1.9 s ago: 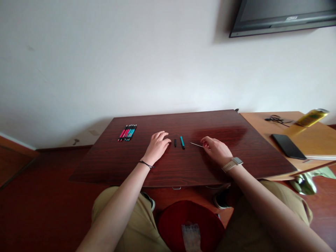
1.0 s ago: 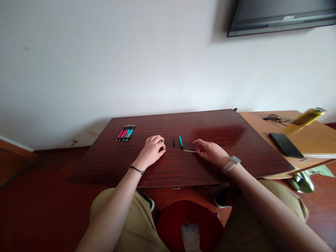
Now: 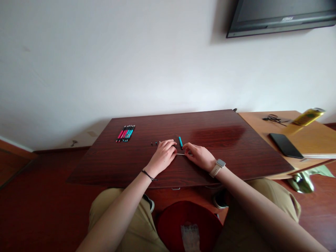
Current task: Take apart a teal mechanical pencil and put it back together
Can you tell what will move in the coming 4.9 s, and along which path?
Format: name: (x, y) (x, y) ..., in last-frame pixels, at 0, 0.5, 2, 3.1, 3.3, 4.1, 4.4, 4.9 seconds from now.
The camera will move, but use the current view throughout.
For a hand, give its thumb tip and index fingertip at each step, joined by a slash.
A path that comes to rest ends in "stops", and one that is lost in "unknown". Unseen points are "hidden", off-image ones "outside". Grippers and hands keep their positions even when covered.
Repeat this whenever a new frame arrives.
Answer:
thin inner lead tube: (183, 155) (179, 155) (189, 151) (188, 152) (188, 152) (186, 153) (187, 152) (185, 150)
left hand: (176, 153)/(177, 154) (171, 147)/(178, 145) (177, 151)/(178, 150) (178, 152)/(180, 151) (179, 153)/(180, 151) (181, 154)/(182, 153) (181, 153)/(182, 152) (180, 153)/(181, 149)
right hand: (187, 153)/(183, 150) (187, 154)/(183, 151) (197, 152)/(194, 147) (197, 153)/(193, 147) (196, 152)/(192, 147) (190, 152)/(186, 147) (190, 152)/(187, 145) (190, 150)/(186, 144)

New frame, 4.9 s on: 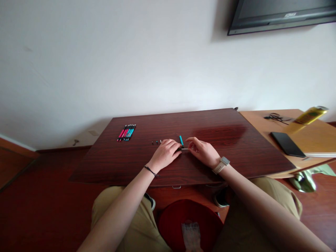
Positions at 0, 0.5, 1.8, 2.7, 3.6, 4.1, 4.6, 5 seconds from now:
thin inner lead tube: (185, 149) (203, 137) (202, 141) (201, 140) (201, 140) (202, 140) (202, 140) hidden
black pencil grip: (180, 149) (195, 134) (196, 138) stops
left hand: (181, 152)/(182, 148) (161, 143)/(162, 138) (166, 144)/(167, 143) (168, 144)/(170, 143) (164, 139)/(166, 140) (164, 138)/(165, 139) (169, 145)/(168, 144) (161, 141)/(162, 142)
right hand: (191, 149)/(187, 143) (208, 138)/(208, 131) (206, 140)/(205, 135) (204, 140)/(204, 135) stops

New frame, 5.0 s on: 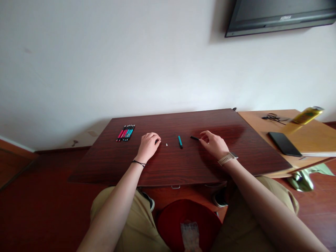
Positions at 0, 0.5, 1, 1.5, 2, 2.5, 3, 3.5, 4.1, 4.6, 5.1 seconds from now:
teal pencil barrel: (180, 142) (180, 142) (180, 142) (180, 142) (180, 142) (181, 141) (184, 147) (190, 138) stops
left hand: (160, 141)/(160, 142) (166, 142)/(166, 143) (166, 142)/(166, 144) (167, 144)/(166, 146) (167, 146)/(166, 146) (167, 146)/(167, 146) (167, 146)/(166, 145) (167, 146)/(166, 146) (167, 146)/(167, 146) (167, 146)/(167, 146) (170, 142)/(171, 142)
right hand: (202, 140)/(200, 136) (201, 140)/(200, 136) (201, 140)/(199, 136) (200, 140)/(199, 136) (192, 144)/(189, 138) (183, 154)/(178, 148) (188, 148)/(184, 144) (189, 140)/(189, 138) (189, 142)/(190, 132) (190, 140)/(191, 132) (188, 142)/(189, 132)

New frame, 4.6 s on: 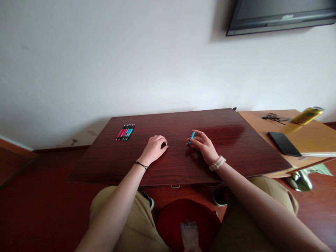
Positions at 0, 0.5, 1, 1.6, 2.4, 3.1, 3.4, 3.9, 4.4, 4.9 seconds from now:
teal pencil barrel: (192, 138) (189, 139) (183, 144) (179, 146) (179, 147) (179, 148) (179, 146) (182, 144) (182, 145) (180, 146)
small silver pencil end piece: (167, 146) (171, 141) (174, 143) (174, 142) (175, 144) stops
left hand: (167, 146)/(167, 146) (171, 141)/(171, 142) (174, 143)/(174, 143) (174, 142)/(174, 143) (174, 143)/(175, 143) (175, 144)/(175, 143) (174, 143)/(174, 142) (175, 147)/(176, 147) stops
right hand: (191, 139)/(192, 132) (189, 142)/(189, 132) (184, 149)/(182, 142) (183, 150)/(179, 146) (183, 151)/(179, 148) (182, 151)/(178, 147) (183, 150)/(179, 146) (187, 145)/(186, 143) (186, 146)/(184, 145) (184, 147)/(183, 146)

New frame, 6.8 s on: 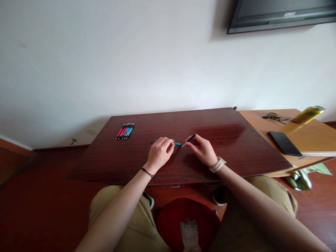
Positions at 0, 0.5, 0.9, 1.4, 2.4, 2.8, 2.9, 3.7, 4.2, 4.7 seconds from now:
black pencil grip: (191, 138) (190, 145) (189, 146) (189, 145) (183, 142) (182, 143) (182, 143) (181, 145) (181, 145) (186, 138)
left hand: (173, 145)/(174, 145) (176, 145)/(177, 145) (177, 146)/(178, 145) (176, 147)/(179, 144) (174, 146)/(177, 145) (176, 145)/(178, 144) (176, 146)/(178, 145) (176, 146)/(178, 145) (176, 147)/(178, 145) (172, 141)/(172, 138)

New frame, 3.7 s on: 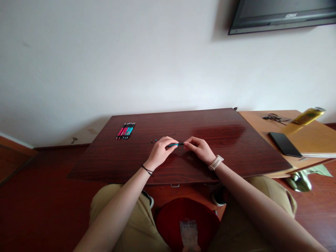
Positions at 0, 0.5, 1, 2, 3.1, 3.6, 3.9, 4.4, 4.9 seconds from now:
teal pencil barrel: (175, 145) (175, 145) (178, 138) (178, 134) (178, 137) (178, 136) (178, 136) (178, 137) (184, 130)
black pencil grip: (182, 144) (181, 144) (186, 138) (188, 134) (187, 136) (187, 136) (187, 136) (187, 136) (195, 130)
left hand: (176, 146)/(178, 144) (177, 146)/(179, 145) (173, 141)/(173, 137) (168, 136)/(169, 135) (169, 137)/(169, 136) (169, 137)/(169, 136) (169, 137)/(169, 136) (170, 137)/(169, 136) (163, 133)/(164, 132)
right hand: (184, 144)/(185, 146) (184, 145)/(184, 143) (189, 138)/(189, 139) (191, 134)/(190, 136) (190, 136)/(189, 137) (189, 137)/(189, 135) (190, 136)/(189, 137) (189, 137)/(188, 135) (196, 131)/(194, 132)

